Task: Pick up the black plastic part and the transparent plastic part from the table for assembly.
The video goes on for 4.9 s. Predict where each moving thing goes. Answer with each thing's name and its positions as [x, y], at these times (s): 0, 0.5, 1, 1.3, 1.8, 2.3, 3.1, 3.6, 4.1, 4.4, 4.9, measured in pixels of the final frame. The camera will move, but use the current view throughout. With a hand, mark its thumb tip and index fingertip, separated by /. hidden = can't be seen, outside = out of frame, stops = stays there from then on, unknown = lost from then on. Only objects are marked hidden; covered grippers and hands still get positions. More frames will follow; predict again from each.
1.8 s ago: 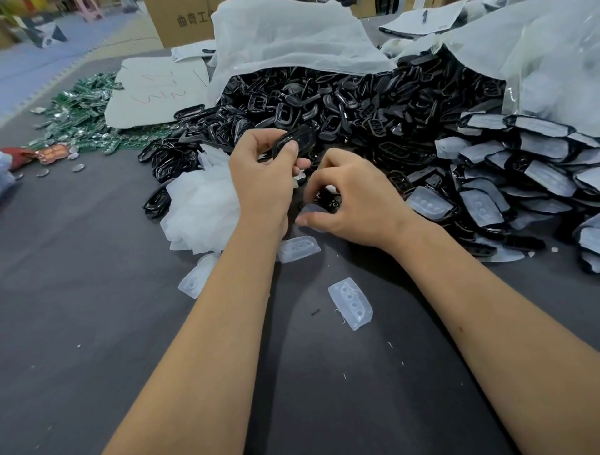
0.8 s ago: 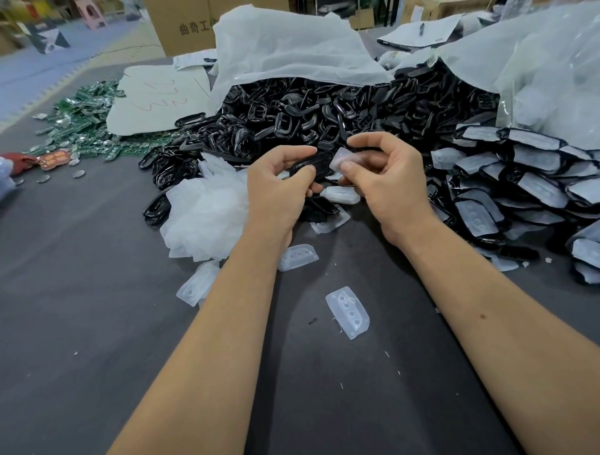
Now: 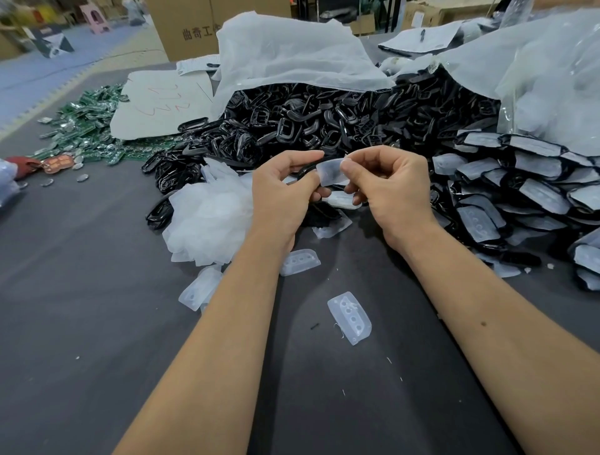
black key fob shell: [312, 171] [324, 177] [326, 177] [326, 177] [325, 175] [332, 173] [322, 169] [332, 174] stops
left hand: [315, 179]/[321, 157] [307, 161]/[332, 160] [312, 162]/[339, 158] [316, 166]/[338, 158] [322, 179]/[332, 158] [325, 177]/[338, 157] [319, 174]/[321, 158] [333, 178]/[338, 159] [339, 176]/[340, 158] [337, 176]/[339, 158] [328, 177]/[330, 160]
right hand: [344, 166]/[345, 167] [338, 166]/[351, 174] [345, 161]/[356, 171] [342, 161]/[356, 170] [339, 163]/[352, 170] [344, 167]/[346, 169] [359, 171]/[344, 151] [347, 165]/[343, 166] [341, 167]/[344, 163] [351, 163]/[343, 163] [357, 154]/[334, 166]

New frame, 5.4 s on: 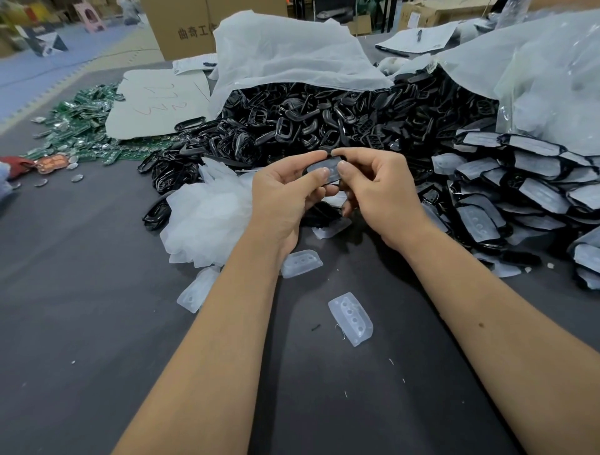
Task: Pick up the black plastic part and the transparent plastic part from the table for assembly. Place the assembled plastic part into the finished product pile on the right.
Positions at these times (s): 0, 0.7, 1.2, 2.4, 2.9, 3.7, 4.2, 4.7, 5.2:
black key fob shell: [324, 171] [322, 150] [325, 161] [366, 147] [524, 136] [514, 138] stops
translucent button pad: [324, 171] hidden hidden hidden hidden [514, 137] stops
translucent button pad: [341, 200] [341, 200] [341, 200] [341, 200] [341, 200] [337, 199] [369, 158] hidden hidden
left hand: [327, 176]/[326, 159] [301, 144]/[325, 156] [318, 159]/[326, 164] [335, 147]/[350, 133] [521, 130]/[524, 119] [304, 213]/[321, 200] [336, 197]/[336, 188] [308, 175]/[302, 155] [304, 167]/[318, 147]
right hand: [343, 165]/[334, 155] [333, 163]/[334, 160] [339, 170]/[332, 160] [396, 152]/[389, 133] [564, 126]/[524, 118] [342, 199]/[337, 190] [385, 163]/[378, 165] [334, 163]/[325, 135] [331, 176]/[332, 161]

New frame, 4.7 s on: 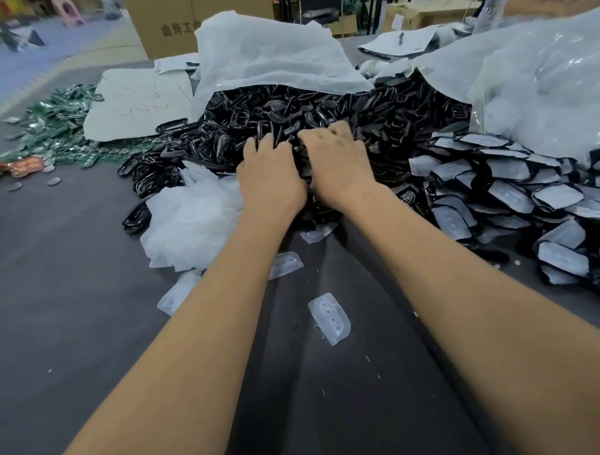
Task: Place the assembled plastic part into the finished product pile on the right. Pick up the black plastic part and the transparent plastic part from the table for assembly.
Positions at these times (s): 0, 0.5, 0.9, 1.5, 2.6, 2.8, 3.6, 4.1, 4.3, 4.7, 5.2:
small black button insert: hidden hidden hidden [310, 144] [319, 164] [319, 164] [309, 170] [310, 174] [308, 174] [311, 167] [311, 176]
left hand: [289, 177]/[284, 157] [285, 170]/[299, 150] [279, 181]/[298, 169] [314, 161]/[301, 152] [291, 169]/[285, 176] [286, 176]/[286, 169] [281, 176]/[287, 173] [286, 171]/[291, 174] [285, 170]/[290, 172] [295, 173]/[299, 176] [293, 171]/[297, 174]
right hand: [315, 165]/[306, 138] [312, 178]/[314, 163] [324, 180]/[334, 165] [311, 140]/[309, 158] [326, 175]/[322, 157] [324, 179]/[319, 152] [322, 167]/[319, 170] [322, 170]/[324, 175] [324, 168]/[325, 174] [314, 173]/[317, 162] [325, 163]/[325, 151]

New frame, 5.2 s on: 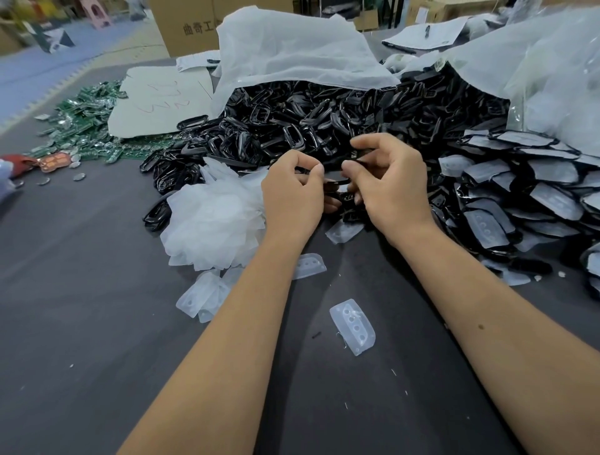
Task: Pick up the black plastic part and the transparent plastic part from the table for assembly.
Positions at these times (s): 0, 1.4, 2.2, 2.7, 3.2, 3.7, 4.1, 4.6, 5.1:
black key fob frame: [330, 175] [330, 180] [329, 167] [322, 164] [329, 172] [314, 159] [312, 164] [308, 162] [317, 163]
translucent button pad: [308, 265] [308, 265] [308, 265] [308, 265] [308, 265] [300, 268] [347, 173] [352, 176] [357, 156]
left hand: [315, 170]/[319, 173] [312, 163]/[314, 177] [322, 176]/[317, 167] [323, 174]/[324, 161] [327, 178]/[328, 167] [315, 164]/[312, 161] [314, 168]/[309, 165] [308, 167]/[304, 164] [319, 170]/[318, 155]
right hand: [348, 162]/[348, 148] [342, 172]/[339, 168] [341, 174]/[342, 169] [340, 175]/[339, 172] [344, 180]/[345, 170] [299, 281]/[304, 253] [344, 163]/[323, 183] [347, 178]/[345, 169] [357, 161]/[354, 152]

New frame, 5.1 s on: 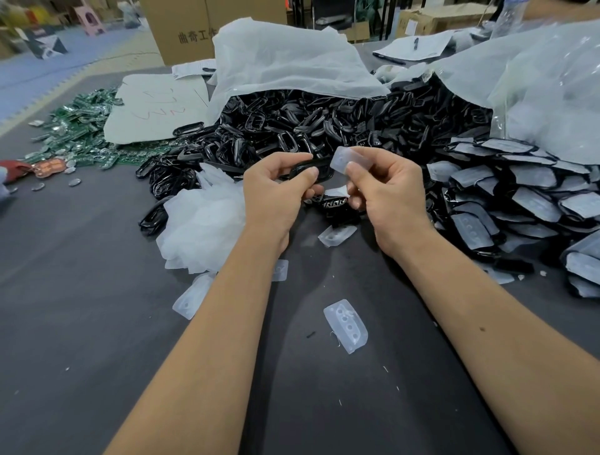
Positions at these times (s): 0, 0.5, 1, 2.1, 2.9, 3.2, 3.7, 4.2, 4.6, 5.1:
black key fob frame: [310, 169] [307, 172] [324, 177] stops
translucent button pad: [349, 161] [331, 171] [327, 177] [330, 177] [329, 177] [331, 175] [330, 177] stops
left hand: [313, 175]/[312, 160] [322, 176]/[318, 161] [306, 186]/[328, 164] [322, 180]/[330, 165] [321, 179]/[331, 162] [317, 178]/[327, 160] [318, 177]/[330, 161] [323, 180]/[327, 164] [322, 182]/[330, 166] [320, 185]/[330, 168]
right hand: [349, 167]/[347, 158] [342, 169]/[347, 169] [336, 170]/[345, 177] [340, 171]/[353, 178] [338, 170]/[354, 172] [350, 158]/[343, 171] [341, 168]/[341, 173] [354, 158]/[339, 174] [343, 173]/[342, 179] [340, 175]/[337, 181]

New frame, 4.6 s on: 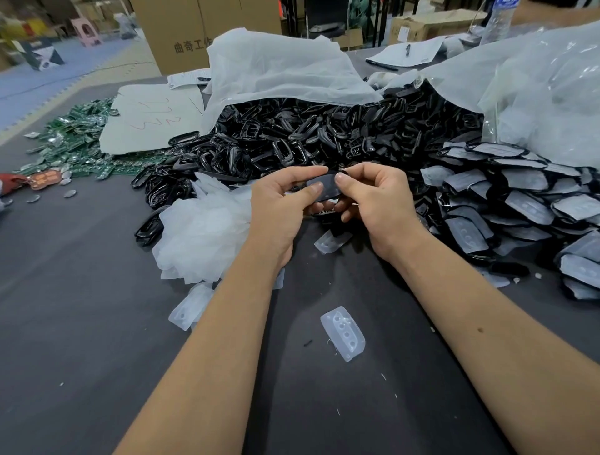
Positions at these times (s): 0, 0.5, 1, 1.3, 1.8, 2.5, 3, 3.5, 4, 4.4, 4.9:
black key fob frame: [323, 187] [323, 187] [318, 187] [308, 181] [316, 171] [319, 176] [317, 173] [321, 168] [329, 183] [353, 253] [353, 261]
translucent button pad: [323, 187] [323, 187] [318, 187] [308, 179] hidden hidden hidden hidden [327, 179] [352, 254] [351, 260]
left hand: [318, 189]/[324, 173] [315, 192]/[325, 175] [315, 192]/[320, 174] [301, 184]/[303, 173] [305, 174]/[308, 168] [306, 172]/[311, 168] [305, 172]/[310, 164] [310, 172]/[311, 163] [314, 188]/[315, 173] [349, 189]/[354, 181] [311, 183]/[320, 183]
right hand: [338, 179]/[337, 186] [335, 182]/[332, 187] [332, 181]/[335, 175] [322, 186]/[317, 177] [330, 181]/[327, 178] [334, 185]/[333, 169] [334, 183]/[329, 177] [337, 181]/[326, 165] [351, 184]/[330, 177] [378, 195]/[354, 199] [338, 241]/[351, 234]

